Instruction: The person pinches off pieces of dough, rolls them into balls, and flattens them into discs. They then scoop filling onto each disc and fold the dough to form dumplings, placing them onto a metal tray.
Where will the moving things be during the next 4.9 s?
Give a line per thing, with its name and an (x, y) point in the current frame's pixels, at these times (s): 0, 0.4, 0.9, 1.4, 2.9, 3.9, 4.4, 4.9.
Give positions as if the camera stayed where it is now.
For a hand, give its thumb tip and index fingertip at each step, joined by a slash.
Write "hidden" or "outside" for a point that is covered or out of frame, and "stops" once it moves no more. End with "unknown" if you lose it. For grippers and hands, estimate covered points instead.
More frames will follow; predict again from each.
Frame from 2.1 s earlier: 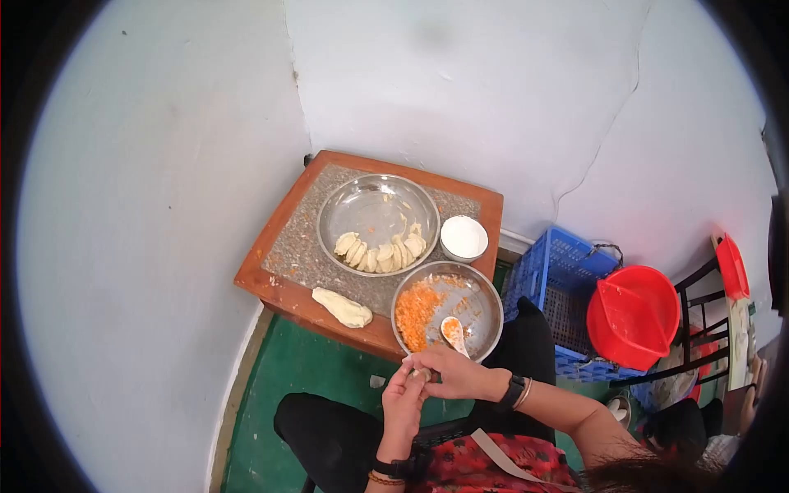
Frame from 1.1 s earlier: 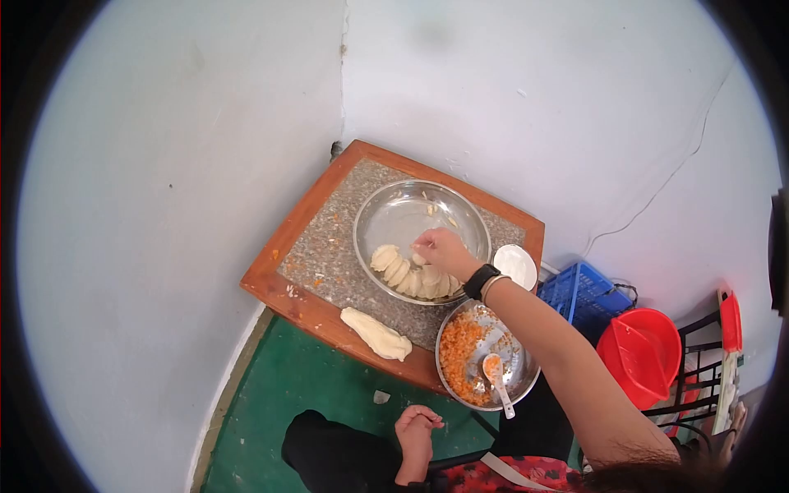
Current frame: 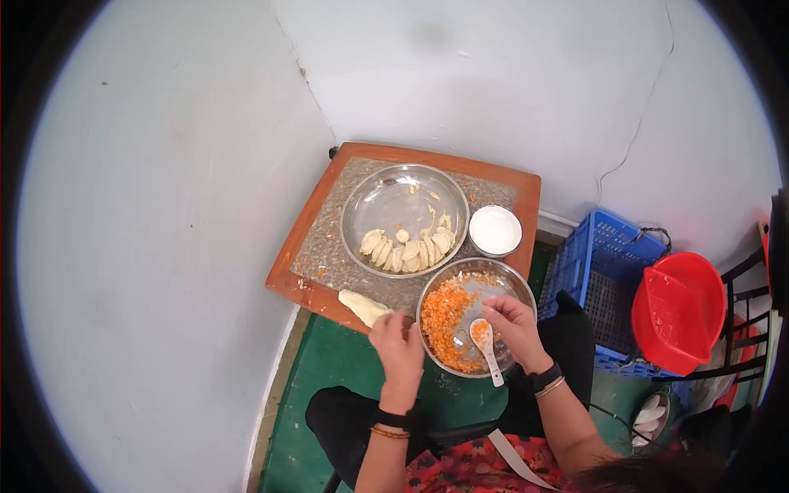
long lump of dough: (366, 308) (369, 308) (371, 312) (372, 312) (368, 318) (373, 322) stops
left hand: (411, 324)/(402, 312) (397, 323)/(391, 318) (389, 324)/(384, 317) (385, 324)/(381, 317) (351, 370)/(354, 350) (374, 395)/(406, 350) unknown
right hand: (488, 312)/(484, 304) (489, 312)/(485, 304) (483, 316)/(479, 308) (432, 339)/(424, 319) (394, 324)/(378, 306) (398, 399)/(398, 349) (394, 453)/(390, 394) (383, 423)/(378, 373)

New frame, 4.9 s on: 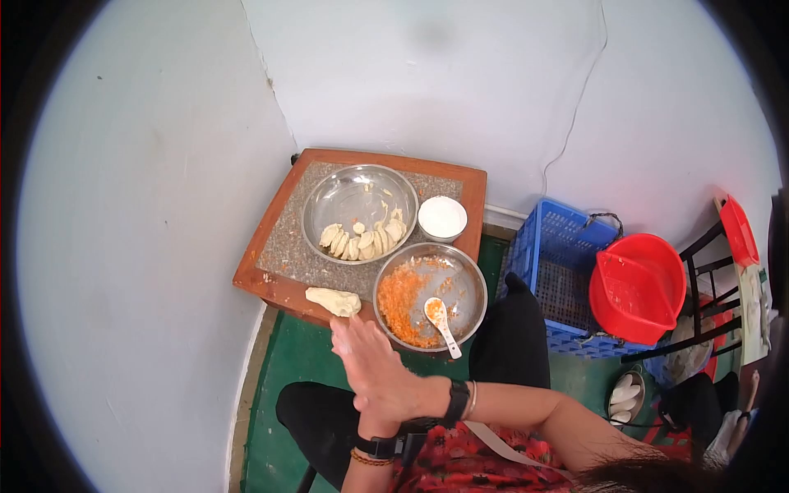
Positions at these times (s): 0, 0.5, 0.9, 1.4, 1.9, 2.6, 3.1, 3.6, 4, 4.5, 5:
small piece of dough: hidden hidden hidden hidden hidden hidden (386, 371) (395, 367) (401, 365) (387, 356) (385, 355)
right hand: (345, 386)/(337, 334) (347, 369)/(345, 314) (340, 384)/(345, 314) (351, 365)/(356, 303) (349, 371)/(348, 321) (352, 353)/(365, 304) (392, 380)/(383, 363) (410, 345)/(406, 340) (426, 243)/(442, 238) (425, 231)/(430, 233) (405, 390)/(392, 372)

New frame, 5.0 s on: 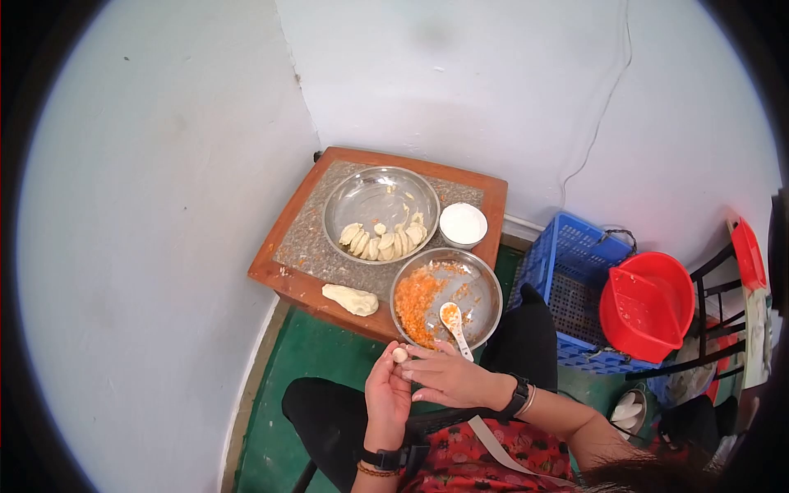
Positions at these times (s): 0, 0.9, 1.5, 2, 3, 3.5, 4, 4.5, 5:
left hand: (390, 356)/(395, 343) (399, 364)/(377, 345) (392, 366)/(378, 350) (398, 367)/(386, 356) (395, 365)/(382, 353) (403, 364)/(383, 348) (404, 364)/(382, 347) (405, 365)/(373, 346) (400, 364)/(388, 352)
right hand: (418, 391)/(407, 372) (400, 363)/(394, 356) (401, 365)/(394, 358) (401, 366)/(398, 360) (408, 360)/(402, 351) (411, 357)/(405, 351) (409, 360)/(406, 353) (411, 357)/(408, 350) (407, 362)/(405, 355)

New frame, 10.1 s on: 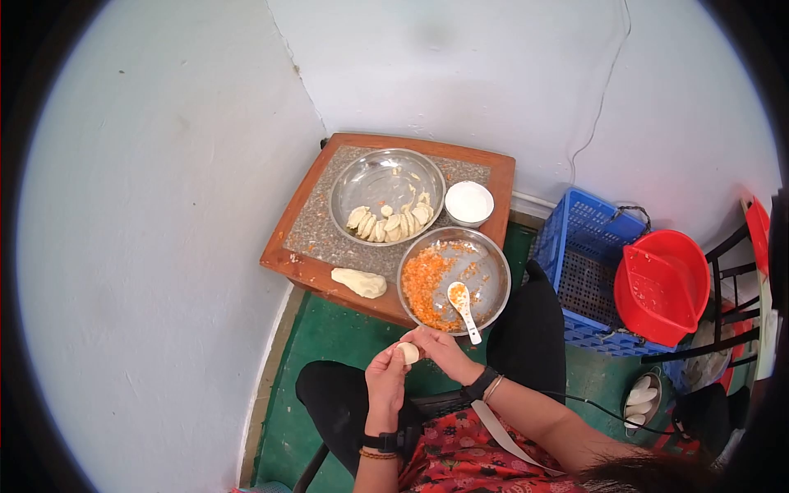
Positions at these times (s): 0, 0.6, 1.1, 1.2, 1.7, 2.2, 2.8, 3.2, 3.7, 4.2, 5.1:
right hand: (413, 341)/(402, 338) (408, 346)/(405, 346) (406, 348)/(401, 345) (407, 347)/(401, 344) (410, 342)/(405, 339) (409, 344)/(402, 338) (410, 343)/(402, 340) (412, 338)/(405, 340) (408, 345)/(403, 343) (408, 357)/(404, 339) (409, 348)/(403, 342)

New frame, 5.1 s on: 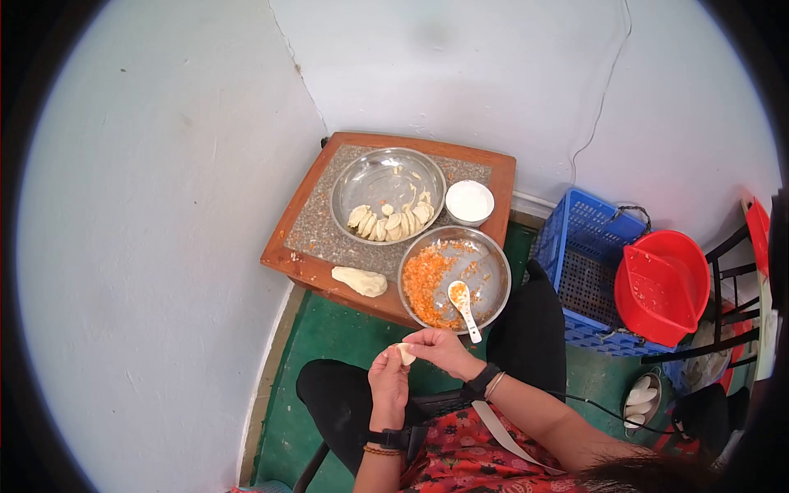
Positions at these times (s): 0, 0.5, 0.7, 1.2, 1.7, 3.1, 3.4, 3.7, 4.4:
left hand: (391, 347)/(398, 346) (384, 346)/(394, 341) (386, 347)/(394, 340) (395, 349)/(397, 345) (384, 347)/(401, 346) (386, 348)/(394, 348) (385, 347)/(394, 344) (379, 348)/(389, 344) (393, 351)/(383, 338)

